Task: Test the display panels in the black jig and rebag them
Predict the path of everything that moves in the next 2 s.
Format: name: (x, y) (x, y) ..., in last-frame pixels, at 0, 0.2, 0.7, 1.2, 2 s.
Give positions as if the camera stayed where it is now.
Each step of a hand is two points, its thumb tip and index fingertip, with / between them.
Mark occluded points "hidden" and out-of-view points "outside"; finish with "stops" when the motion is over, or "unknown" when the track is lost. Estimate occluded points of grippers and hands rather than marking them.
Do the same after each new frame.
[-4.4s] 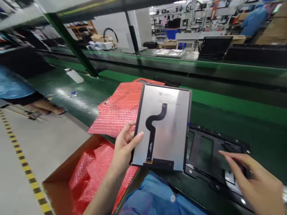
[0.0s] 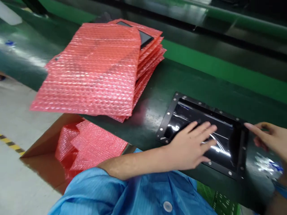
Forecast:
black display panel: (203, 133) (199, 131) (200, 129) (224, 136) (223, 107)
left hand: (210, 162)/(214, 142) (227, 183)/(232, 164) (222, 138)/(223, 121) (217, 104)/(225, 92) (188, 80)/(187, 91)
right hand: (241, 123)/(254, 138) (232, 121)/(250, 131) (240, 118)/(248, 129) (275, 124)/(256, 133) (254, 130)/(247, 133)

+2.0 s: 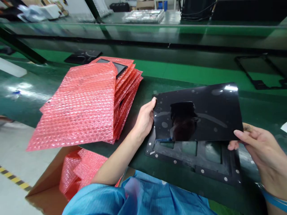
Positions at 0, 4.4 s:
left hand: (159, 98)/(164, 105) (136, 140)/(130, 125)
right hand: (230, 133)/(230, 134) (229, 149)/(228, 149)

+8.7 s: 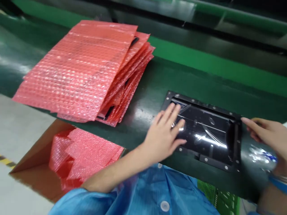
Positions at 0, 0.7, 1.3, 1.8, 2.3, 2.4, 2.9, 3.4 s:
black display panel: (200, 130) (213, 128) (218, 127) (180, 122) (179, 100) (195, 96) (232, 70) (203, 41)
left hand: (187, 143)/(188, 125) (231, 172)/(231, 157) (222, 113)/(223, 101) (188, 84)/(179, 89) (170, 67)/(166, 74) (185, 72)/(173, 79) (190, 90)/(182, 93) (164, 73)/(170, 78)
right hand: (242, 117)/(250, 132) (225, 116)/(242, 126) (261, 112)/(243, 125) unknown

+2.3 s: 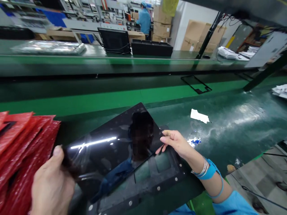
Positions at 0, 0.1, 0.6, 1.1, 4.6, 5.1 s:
black display panel: (114, 152) (124, 142) (112, 129) (99, 103) outside outside
left hand: (70, 144)/(73, 149) (84, 143)/(84, 149) (94, 158)/(97, 157) (57, 159)/(78, 151) outside outside
right hand: (158, 140)/(161, 141) (163, 134)/(164, 136) (155, 126)/(162, 126) (133, 98)/(134, 101) unknown

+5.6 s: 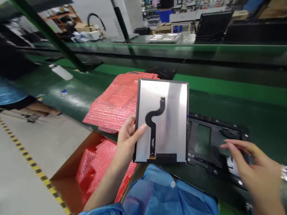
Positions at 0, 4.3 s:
black display panel: (162, 121) (204, 140)
left hand: (149, 126)/(142, 119) (205, 156)/(205, 138)
right hand: (228, 144)/(224, 143) (251, 129)/(268, 144)

